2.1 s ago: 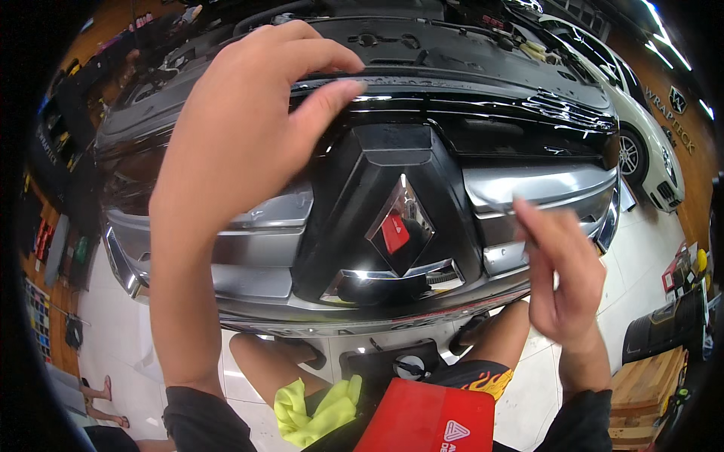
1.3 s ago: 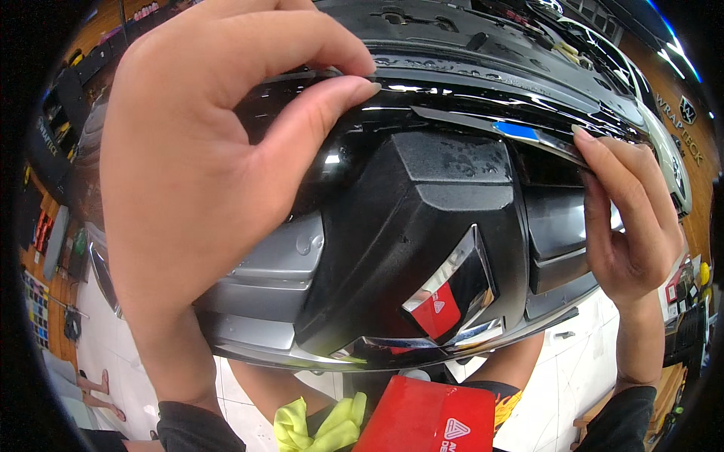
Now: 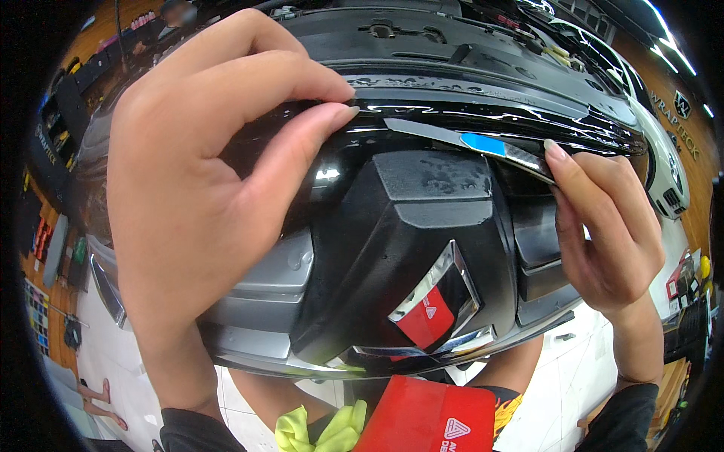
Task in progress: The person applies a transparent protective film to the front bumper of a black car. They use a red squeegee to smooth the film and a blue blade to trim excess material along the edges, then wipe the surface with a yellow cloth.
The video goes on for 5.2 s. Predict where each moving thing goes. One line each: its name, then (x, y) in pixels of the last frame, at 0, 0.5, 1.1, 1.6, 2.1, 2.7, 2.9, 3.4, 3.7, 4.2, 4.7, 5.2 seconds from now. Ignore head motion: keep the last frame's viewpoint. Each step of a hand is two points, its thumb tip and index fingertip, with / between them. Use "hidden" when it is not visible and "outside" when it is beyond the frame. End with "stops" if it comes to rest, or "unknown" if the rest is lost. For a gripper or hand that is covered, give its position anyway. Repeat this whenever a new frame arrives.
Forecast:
utility knife with blue tip: (500, 149) (505, 148) (525, 152) (523, 151) (521, 148) (521, 144) (520, 144) (526, 144) (534, 145) (543, 144) (549, 147) (543, 146)
glossy dark film strip: (436, 113) (435, 113) (442, 112) (478, 115) (487, 114) (478, 110) (479, 113) (486, 110) (491, 109) (498, 110) (503, 111) (524, 117)
left hand: (305, 116)/(315, 92) (332, 120)/(343, 93) (310, 118)/(312, 95) (424, 118)/(390, 92) (385, 100)/(374, 87) (399, 89)/(383, 70) (395, 87)/(377, 67) (392, 111)/(370, 93) (393, 98)/(366, 80) (417, 88)/(375, 72) (405, 90)/(381, 73) (478, 124)/(430, 95)
right hand: (567, 186)/(555, 151) (575, 180)/(560, 149) (587, 180)/(576, 148) (582, 182)/(573, 151) (580, 177)/(571, 147) (581, 177)/(572, 147) (582, 178)/(570, 150) (586, 177)/(574, 147) (591, 175)/(583, 145) (597, 172)/(590, 144) stops

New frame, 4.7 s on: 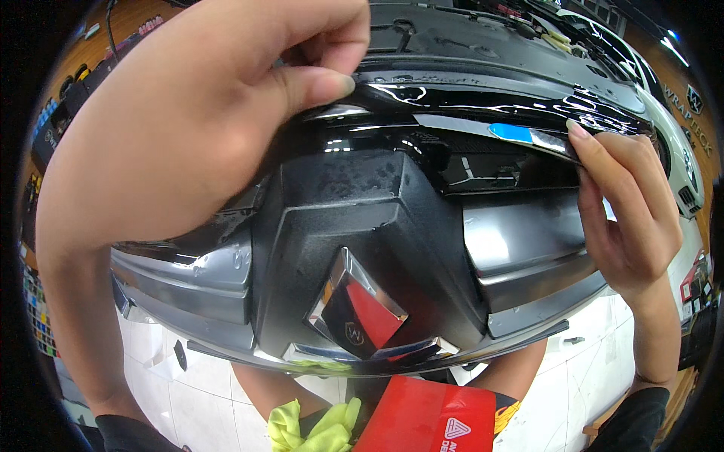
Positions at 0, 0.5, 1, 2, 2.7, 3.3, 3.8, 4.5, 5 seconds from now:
utility knife with blue tip: (527, 137) (520, 135) (537, 140) (542, 141) (563, 146) (578, 149) (579, 150) (578, 172) (579, 173)
glossy dark film strip: (441, 98) (475, 102) (484, 103) (529, 111) (535, 110) (554, 112) (583, 112) (599, 108) (592, 114)
left hand: (329, 93)/(303, 81) (411, 117)/(349, 94) (399, 97)/(335, 85) (464, 120)/(401, 81) (414, 62)/(372, 49) (391, 49)/(373, 47) (500, 107)/(476, 78) (490, 120)/(467, 105) (475, 121)/(459, 100)
right hand: (592, 165)/(579, 130) (590, 165)/(577, 130) (599, 168)/(588, 137) (602, 171)/(593, 138) (613, 170)/(608, 141) (622, 172)/(616, 143) (622, 173)/(618, 143) (617, 215)/(617, 154) (617, 208)/(619, 152)

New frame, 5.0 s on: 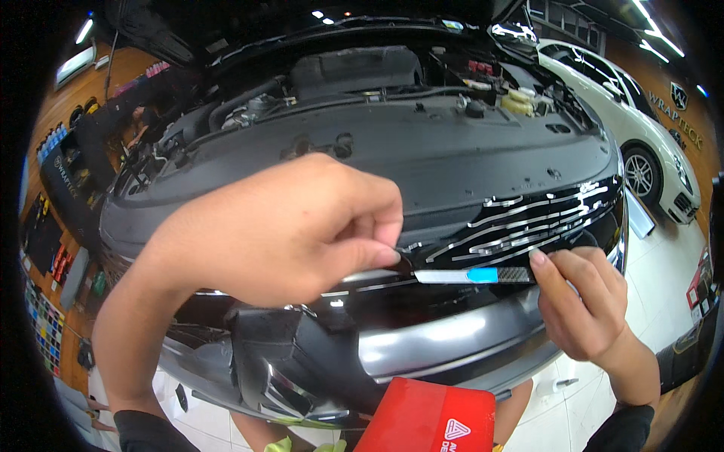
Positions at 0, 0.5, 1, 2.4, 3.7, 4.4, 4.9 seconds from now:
utility knife with blue tip: (500, 275) (506, 260) (524, 256) (536, 251) (555, 238) (558, 246) (559, 253)
glossy dark film strip: (498, 232) (497, 231) (505, 229) (531, 222) (524, 217) (535, 218) (556, 213)
left hand: (372, 265)/(359, 249) (382, 254)/(354, 239) (379, 245)/(346, 235) (443, 237)/(421, 216) (433, 210)/(412, 189) (439, 228)/(424, 210) (472, 249)/(449, 221)
right hand: (549, 297)/(541, 253) (551, 280)/(546, 239) (563, 275)/(562, 235) (576, 265)/(573, 239) (595, 250)/(584, 231) (588, 256)/(590, 232) (589, 270)/(590, 237)

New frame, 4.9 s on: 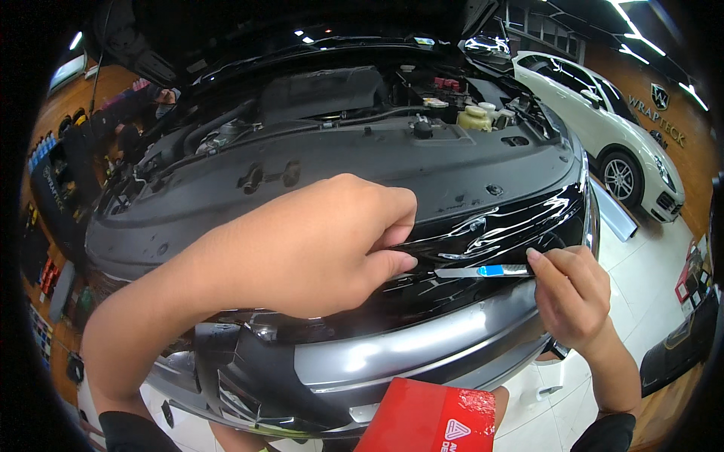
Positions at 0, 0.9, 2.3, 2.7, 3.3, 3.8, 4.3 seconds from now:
utility knife with blue tip: (505, 270) (505, 272) (590, 241) (447, 165) (440, 174) stops
red squeegee: (430, 419) (430, 419) (430, 419) (430, 419) (444, 352) (461, 302) (500, 316)
glossy dark film strip: (486, 232) (494, 227) (501, 230) (474, 244) (484, 234) (480, 224) (486, 227)
left hand: (397, 271)/(371, 246) (391, 268)/(371, 242) (387, 261)/(379, 243) (401, 257)/(387, 237) (404, 255)/(389, 235) (397, 260)/(388, 249) (399, 258)/(390, 245)
right hand: (542, 285)/(536, 252) (542, 285)/(537, 249) (595, 279)/(595, 252) (460, 172)/(444, 154) (482, 370)/(455, 334) (506, 327)/(470, 287) (524, 335)/(501, 296)

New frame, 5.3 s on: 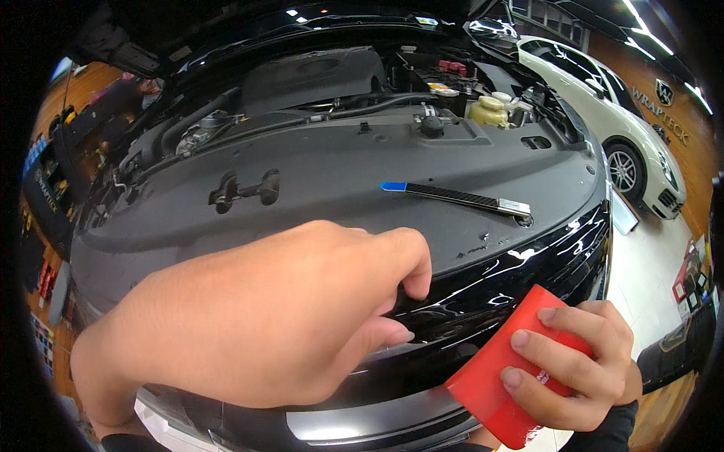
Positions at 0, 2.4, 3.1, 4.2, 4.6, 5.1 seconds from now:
utility knife with blue tip: (457, 198) hidden (463, 198) (499, 402) (507, 400) (519, 382)
red squeegee: (523, 367) (478, 437) stops
glossy dark film strip: (498, 282) hidden (484, 293) (539, 269) (553, 263) (564, 257)
left hand: (386, 340)/(401, 295) (465, 263)/(398, 247) (429, 317)/(357, 309) (444, 299)/(445, 276) (447, 305)/(475, 255) (455, 298)/(477, 265)
right hand: (514, 370)/(504, 378) outside (482, 184)/(477, 170) (513, 360)/(468, 322) (510, 360)/(478, 325) (522, 348)/(492, 312)

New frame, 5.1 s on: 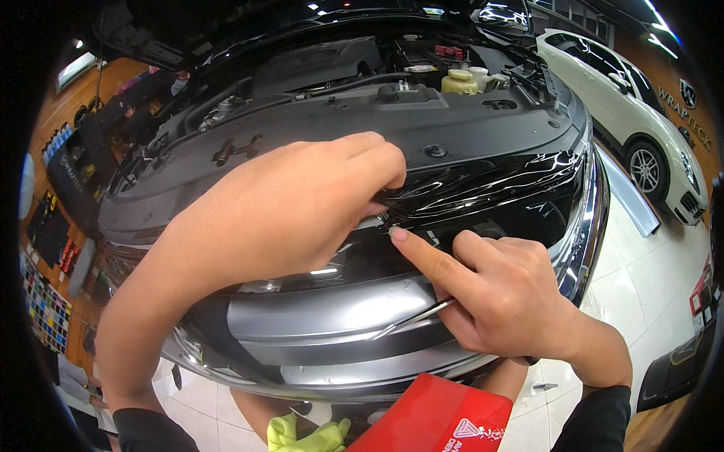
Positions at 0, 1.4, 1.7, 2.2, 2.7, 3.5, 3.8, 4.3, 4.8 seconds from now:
utility knife with blue tip: (424, 313) (471, 241) (468, 242) (470, 278) (534, 412) (503, 296) (527, 304) (506, 112) (485, 271)
red squeegee: (441, 418) (441, 418) (441, 418) (441, 418) (457, 420) (464, 233) (482, 240) (461, 124) (445, 132)
glossy dark film strip: (481, 186) (456, 187) (454, 186) (452, 188) (474, 179) (465, 184) (470, 185) (459, 188) (448, 187)
left hand: (361, 215)/(375, 184) (368, 216)/(399, 173) (366, 216)/(396, 175) (366, 225)/(386, 181) (382, 216)/(394, 169) (392, 207)/(395, 170) (392, 214)/(396, 172) (384, 219)/(386, 175) (372, 220)/(380, 180)
right hand: (458, 295)/(399, 233) (494, 251)/(492, 225) (491, 248)/(492, 224) (501, 266)/(491, 242) (483, 417)/(483, 398) (507, 262)/(461, 226) (533, 259)/(500, 232) (515, 135)/(486, 112) (526, 272)/(504, 242)

